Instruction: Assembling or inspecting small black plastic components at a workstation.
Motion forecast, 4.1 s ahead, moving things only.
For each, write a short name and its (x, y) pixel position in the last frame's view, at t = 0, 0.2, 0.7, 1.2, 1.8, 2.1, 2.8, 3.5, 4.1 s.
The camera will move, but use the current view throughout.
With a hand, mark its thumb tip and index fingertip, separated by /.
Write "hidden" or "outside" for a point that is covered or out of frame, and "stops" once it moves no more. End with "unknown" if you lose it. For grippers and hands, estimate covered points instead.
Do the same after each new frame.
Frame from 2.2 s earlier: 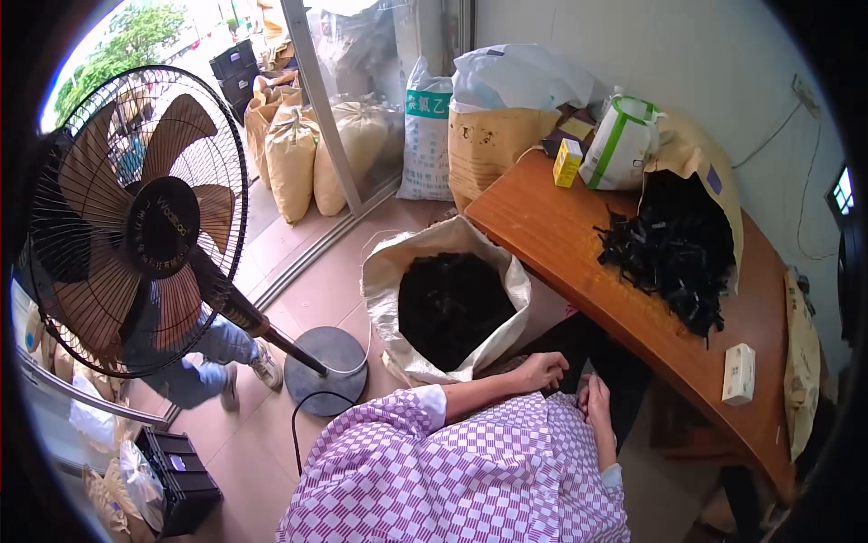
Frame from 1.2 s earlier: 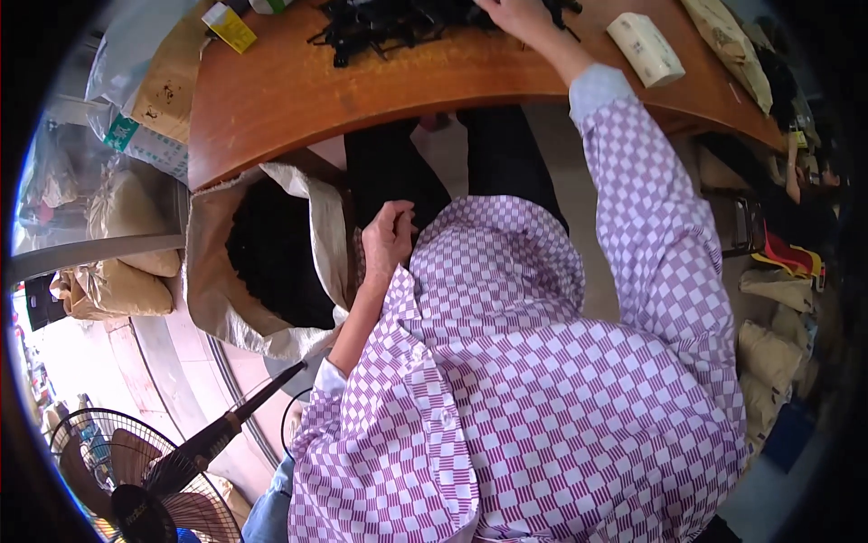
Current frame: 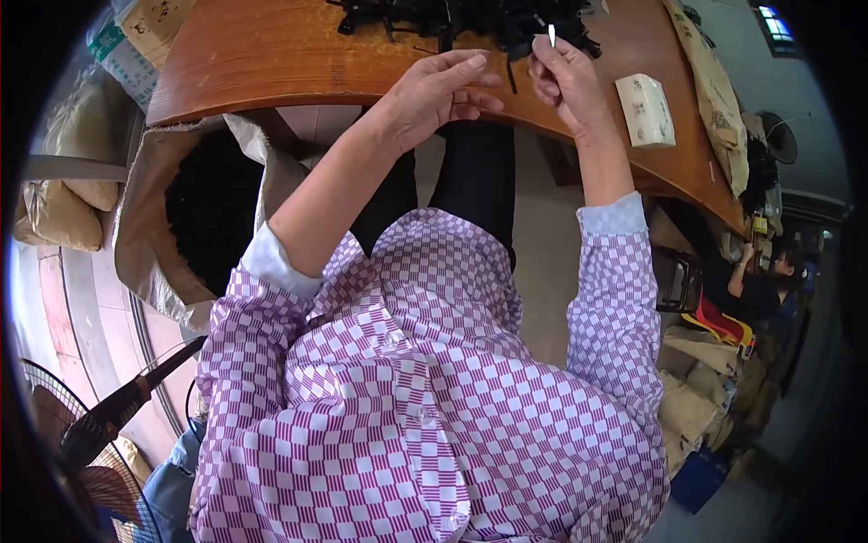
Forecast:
small metal blade: (552, 35) (528, 81) (488, 151) (441, 171) (425, 168) (429, 174) (422, 173) (460, 171) (433, 178)
small black plastic part: (517, 48) (496, 105) (463, 171) (434, 167) (417, 173) (425, 169) (415, 176) (428, 187) (412, 189)
left hand: (475, 61)/(486, 58) (470, 102)/(486, 98) (459, 180)/(457, 151) (434, 187)/(440, 148) (415, 180)/(430, 151) (421, 187)/(430, 155) (412, 186)/(427, 162) (414, 190)/(428, 164) (413, 209)/(417, 175)
right hand: (540, 43)/(536, 55) (518, 90)/(499, 91) (474, 168)/(457, 156) (444, 177)/(433, 157) (427, 172)/(416, 154) (435, 181)/(420, 158) (429, 178)/(415, 166) (447, 179)/(439, 174) (426, 192)/(419, 201)

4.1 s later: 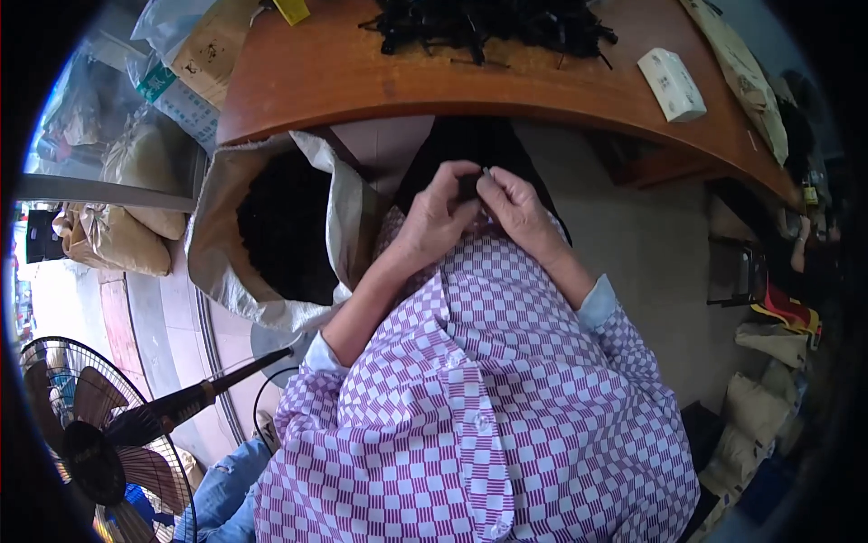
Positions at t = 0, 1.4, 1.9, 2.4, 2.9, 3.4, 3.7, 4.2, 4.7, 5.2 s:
small metal blade: (487, 172) hidden hidden hidden (462, 179) (476, 155) (502, 154) (489, 162) (463, 167) (450, 168)
small black plastic part: (469, 185) (283, 191) hidden hidden hidden hidden hidden hidden hidden hidden
small black plastic part: hidden hidden (445, 116) (450, 167) (451, 178) (440, 161) (453, 176) (463, 189) (458, 162) (448, 169)
left hand: (473, 204)/(473, 173) (295, 192)/(281, 172) (442, 143)/(416, 104) (462, 173)/(452, 150) (460, 193)/(455, 170) (451, 169)/(448, 143) (442, 170)/(457, 146) (473, 197)/(484, 170) (455, 177)/(461, 149) (445, 182)/(453, 150)
right hand: (482, 185)/(478, 195) (497, 79)/(505, 63) (472, 136)/(470, 128) (480, 172)/(474, 167) (466, 184)/(466, 188) (477, 167)/(471, 168) (481, 167)/(474, 164) (472, 180)/(467, 178) (473, 169)/(453, 161) (454, 171)/(439, 163)

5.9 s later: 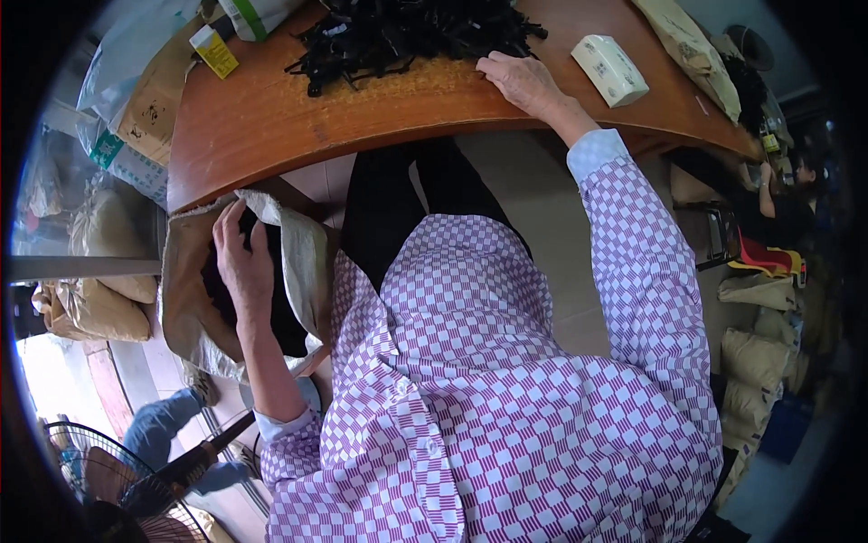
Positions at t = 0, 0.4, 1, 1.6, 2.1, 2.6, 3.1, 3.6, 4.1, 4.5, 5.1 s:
small metal blade: (424, 143) (447, 108) (432, 152) (413, 179) (404, 184) (419, 185) (428, 172) (403, 201) (387, 198) (530, 60) (502, 56)
small black plastic part: hidden (403, 117) (414, 169) (406, 179) (399, 186) (373, 189) (405, 201) (390, 204) (377, 205) (227, 237) hidden
left hand: (258, 224)/(242, 200) (409, 148)/(378, 112) (416, 187)/(411, 162) (405, 192)/(400, 164) (404, 196)/(401, 170) (379, 194)/(371, 168) (401, 207)/(404, 175) (399, 217)/(389, 190) (386, 215)/(375, 194) (235, 237)/(222, 220) (335, 173)/(341, 148)
right hand: (492, 74)/(483, 68) (428, 119)/(422, 122) (414, 171)/(414, 158) (420, 177)/(402, 170) (410, 185)/(395, 176) (416, 191)/(405, 186) (415, 193)/(411, 194) (409, 207)/(407, 217) (390, 205)/(385, 209) (507, 64)/(522, 67) (486, 69)/(486, 79)

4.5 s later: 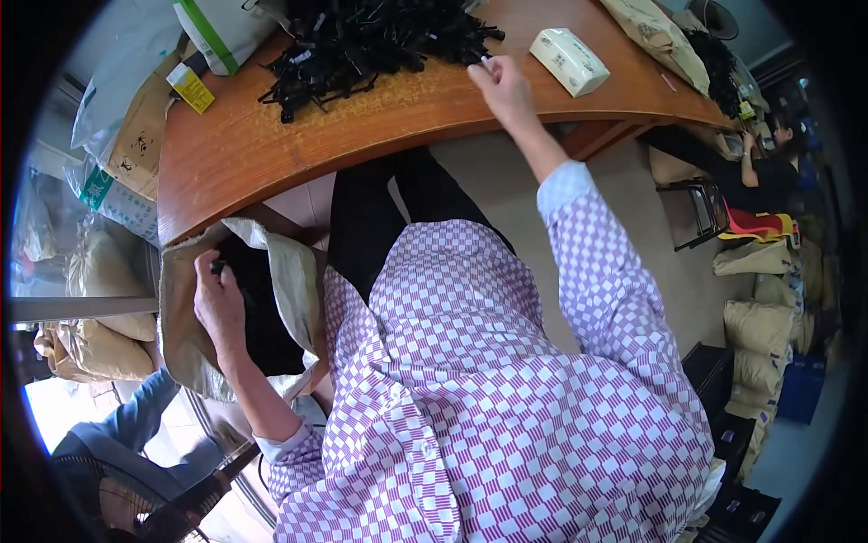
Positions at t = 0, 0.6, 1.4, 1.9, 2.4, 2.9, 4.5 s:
small metal blade: (487, 64) (455, 63) (376, 217) (375, 216) (401, 192) (395, 199) (493, 61)
small black plastic part: hidden hidden (363, 219) (369, 219) (344, 215) (383, 235) (215, 264)
left hand: (226, 267)/(212, 251) (311, 194)/(315, 171) (378, 226)/(366, 206) (374, 227)/(368, 206) (339, 216)/(339, 192) (375, 229)/(391, 202) (218, 267)/(207, 247)
right hand: (465, 71)/(481, 71) (442, 78)/(444, 88) (380, 219)/(380, 220) (381, 222)/(378, 220) (387, 210)/(384, 210) (392, 219)/(379, 217) (473, 73)/(488, 64)

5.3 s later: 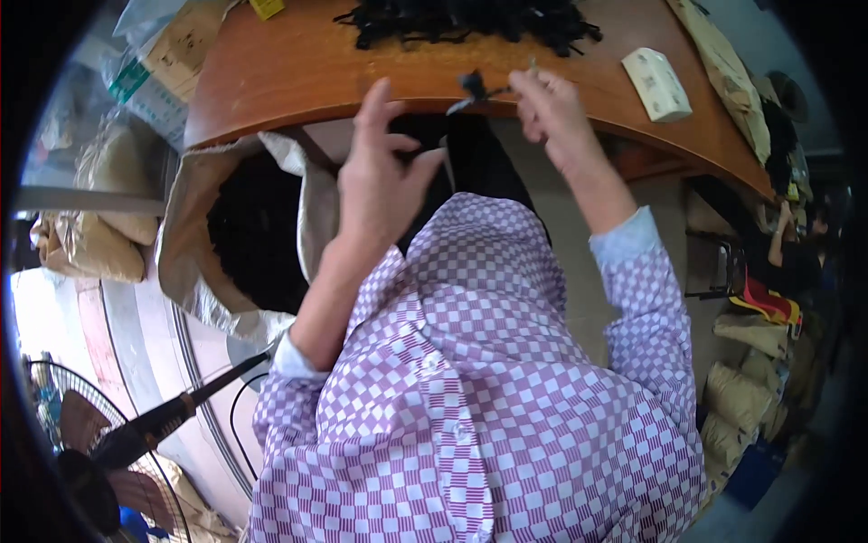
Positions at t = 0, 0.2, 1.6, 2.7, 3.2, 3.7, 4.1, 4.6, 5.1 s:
small metal blade: (533, 67) (468, 123) (421, 168) hidden (451, 152) (429, 160) (421, 157) (410, 153) (409, 156)
small black plastic part: (473, 88) (443, 156) (414, 169) (431, 194) (429, 180) (426, 157) (412, 172) (399, 151) (406, 155)
left hand: (434, 156)/(380, 84) (438, 172)/(400, 108) (423, 183)/(418, 159) (428, 189)/(450, 160) (430, 190)/(436, 157) (423, 177)/(426, 145) (414, 181)/(418, 146) (399, 167)/(397, 131) (408, 174)/(406, 138)
right hand: (513, 72)/(523, 91) (452, 135)/(459, 152) (427, 173)/(426, 177) (448, 180)/(426, 174) (441, 164)/(430, 163) (439, 161)/(420, 157) (421, 165)/(405, 157) (418, 155)/(394, 150) (417, 159)/(398, 154)

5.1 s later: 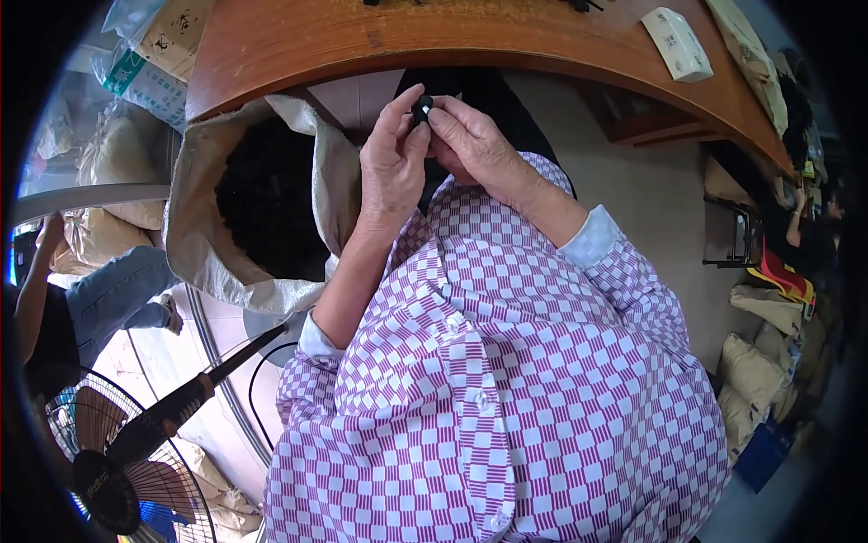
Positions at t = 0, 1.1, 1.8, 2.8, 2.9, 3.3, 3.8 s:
small metal blade: (426, 110) hidden hidden (444, 120) (444, 120) (441, 120) (478, 100)
small black plastic part: hidden hidden (455, 123) (440, 118) (440, 118) (437, 123) (429, 120)
left hand: (425, 128)/(421, 92) (287, 150)/(274, 129) (427, 106)/(462, 107) (445, 138)/(445, 104) (443, 137)/(442, 105) (435, 135)/(436, 106) (414, 124)/(420, 96)
right hand: (434, 112)/(413, 109) (583, 7)/(598, 8) (486, 123)/(473, 107) (450, 123)/(437, 111) (450, 124)/(435, 110) (445, 122)/(428, 117) (458, 113)/(449, 110)

